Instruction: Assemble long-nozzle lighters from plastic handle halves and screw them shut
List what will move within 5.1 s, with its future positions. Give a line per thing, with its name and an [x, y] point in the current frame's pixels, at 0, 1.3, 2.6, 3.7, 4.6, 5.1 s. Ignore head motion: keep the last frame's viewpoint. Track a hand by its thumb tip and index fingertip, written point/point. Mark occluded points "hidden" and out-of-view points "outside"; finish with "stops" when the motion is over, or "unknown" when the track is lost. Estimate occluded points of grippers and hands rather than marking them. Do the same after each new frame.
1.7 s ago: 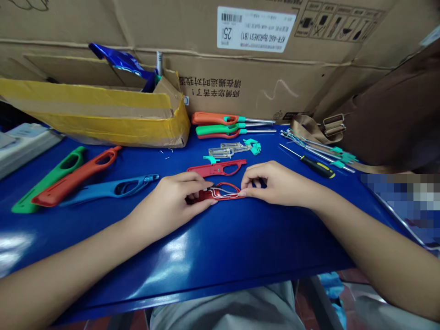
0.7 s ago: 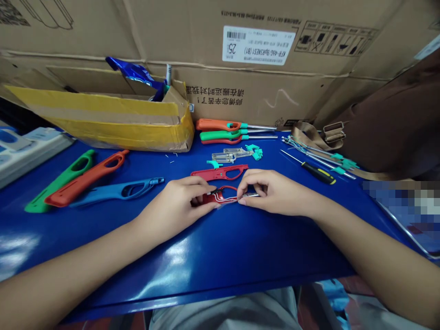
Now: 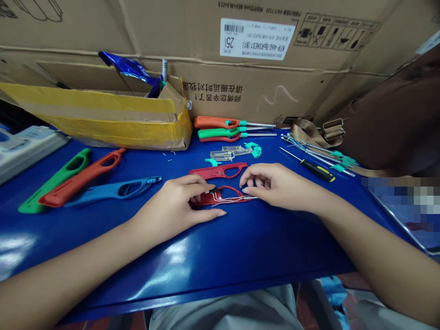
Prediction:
red lighter handle half with wires and metal nozzle: [216, 196] [219, 203] [217, 206] [222, 202] [216, 201] [223, 201]
teal plastic trigger: [256, 151] [256, 151] [256, 151] [263, 152] [226, 192] [265, 146]
left hand: [222, 212]/[219, 188] [215, 208]/[225, 199] [217, 211]/[226, 197] [216, 207]/[226, 200] [218, 200]/[228, 188] [218, 200]/[227, 189]
right hand: [244, 190]/[242, 189] [231, 196]/[221, 198] [236, 200]/[225, 205] [262, 159]/[262, 158] [232, 196]/[227, 188] [258, 153]/[263, 152]

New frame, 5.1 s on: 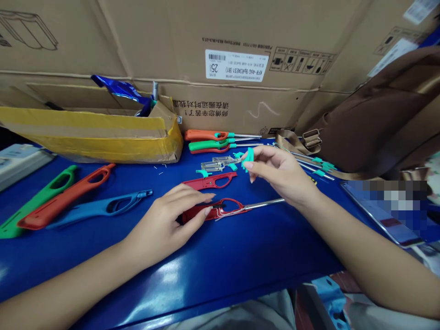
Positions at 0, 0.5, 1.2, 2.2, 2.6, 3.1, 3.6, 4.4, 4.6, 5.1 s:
red lighter handle half with wires and metal nozzle: [213, 211] [204, 215] [209, 213] [209, 217] stops
teal plastic trigger: [248, 158] [215, 208] [218, 200] [220, 210] stops
left hand: [209, 210]/[217, 199] [214, 219]/[214, 217] [209, 210]/[212, 212] [207, 213]/[215, 211] [207, 213]/[215, 210] [204, 213]/[212, 213] [205, 213]/[213, 212] [205, 212]/[220, 207] [206, 213]/[220, 212] [207, 215]/[219, 211]
right hand: [242, 165]/[248, 163] [217, 216]/[220, 207] [227, 203]/[226, 206] [233, 211]/[232, 217] [231, 210]/[230, 216] [230, 212]/[230, 219] [231, 211]/[231, 220] [234, 213]/[232, 220] [233, 214]/[234, 221] [226, 209]/[228, 214]

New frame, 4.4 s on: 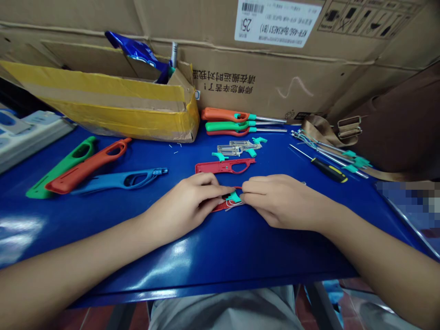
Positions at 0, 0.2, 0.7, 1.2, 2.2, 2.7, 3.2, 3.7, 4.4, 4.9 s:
red lighter handle half with wires and metal nozzle: [222, 204] [224, 203] [225, 202] [228, 195] [227, 194] [228, 192] [231, 194] [230, 195] [234, 197] [230, 196]
teal plastic trigger: [234, 197] [236, 197] [236, 196] [238, 189] [237, 189] [237, 189] [237, 189] [237, 189] [243, 192] [247, 194]
clear lighter gas tank: [239, 143] [239, 143] [239, 143] [239, 143] [239, 143] [239, 143] [239, 143] [251, 151] [230, 188] [227, 184]
left hand: [221, 196]/[237, 192] [223, 197]/[237, 197] [224, 199]/[235, 197] [223, 202]/[232, 193] [222, 201]/[229, 192] [221, 199]/[225, 191] [222, 203]/[233, 193] [224, 195]/[233, 167] [231, 190]/[235, 200] [230, 186]/[230, 197]
right hand: [251, 200]/[248, 207] [250, 202]/[250, 208] [242, 196]/[244, 201] [245, 192]/[246, 193] [250, 211]/[244, 210] [250, 186]/[240, 181] [267, 154]/[257, 148] [261, 156]/[263, 154] [240, 191]/[241, 184] [250, 200]/[245, 197]

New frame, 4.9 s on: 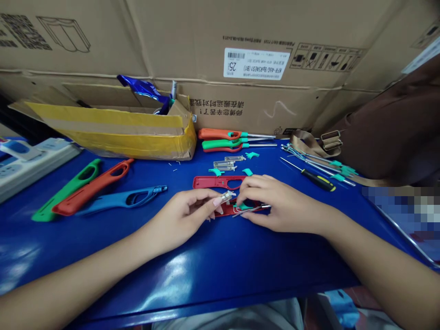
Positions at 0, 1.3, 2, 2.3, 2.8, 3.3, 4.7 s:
right hand: [245, 213]/[240, 210] [236, 203]/[239, 205] [235, 203]/[236, 206] [234, 202]/[237, 205] [238, 201]/[238, 205] stops

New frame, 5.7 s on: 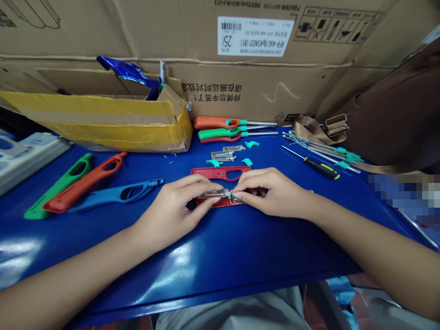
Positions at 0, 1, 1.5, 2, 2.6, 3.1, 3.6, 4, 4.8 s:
right hand: [236, 196]/[232, 201] [234, 195]/[233, 202] [236, 193]/[235, 198] [233, 191]/[233, 196] [233, 191]/[234, 196] [232, 191]/[233, 197] [240, 188]/[235, 188] [239, 190]/[234, 192] [234, 204]/[227, 197]

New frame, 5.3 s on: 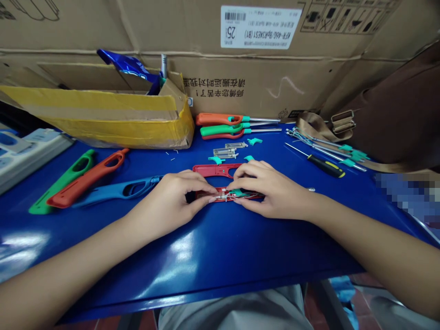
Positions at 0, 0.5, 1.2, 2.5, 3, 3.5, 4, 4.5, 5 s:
left hand: [218, 198]/[223, 195] [213, 197]/[220, 195] [217, 200]/[221, 197] [209, 198]/[212, 198] [221, 200]/[225, 195] [222, 198]/[226, 195] [220, 196]/[227, 192] stops
right hand: [238, 200]/[227, 194] [238, 201]/[225, 194] [238, 200]/[226, 193] [237, 199]/[227, 193] [238, 199]/[229, 195] [238, 199]/[229, 197] [237, 200]/[232, 193] [235, 190]/[235, 194] [235, 193]/[236, 195]

